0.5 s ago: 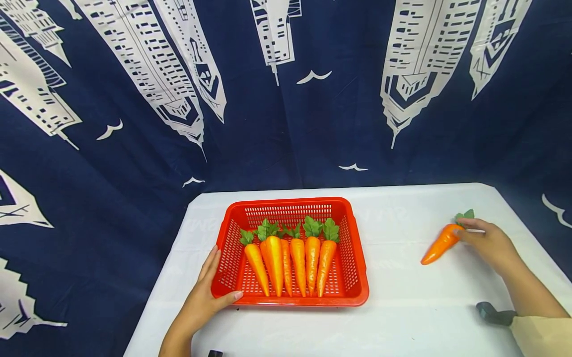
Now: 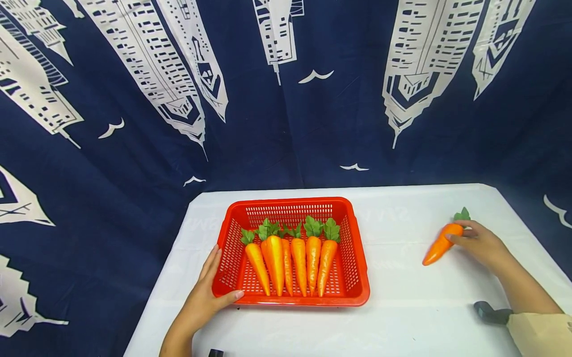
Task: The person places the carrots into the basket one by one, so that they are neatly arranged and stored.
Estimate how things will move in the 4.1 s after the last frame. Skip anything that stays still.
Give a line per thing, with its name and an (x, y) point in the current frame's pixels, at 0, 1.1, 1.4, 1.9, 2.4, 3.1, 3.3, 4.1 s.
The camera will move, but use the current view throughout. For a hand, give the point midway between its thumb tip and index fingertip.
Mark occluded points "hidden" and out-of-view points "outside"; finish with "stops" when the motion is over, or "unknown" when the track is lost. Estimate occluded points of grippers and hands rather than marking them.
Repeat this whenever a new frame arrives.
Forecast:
orange carrot with green leaves: (444, 242) (428, 218) (411, 211) (378, 196) (332, 194) (291, 226) (291, 238) (290, 259)
right hand: (460, 229) (440, 202) (423, 194) (387, 181) (340, 179) (295, 210) (294, 224) (295, 237)

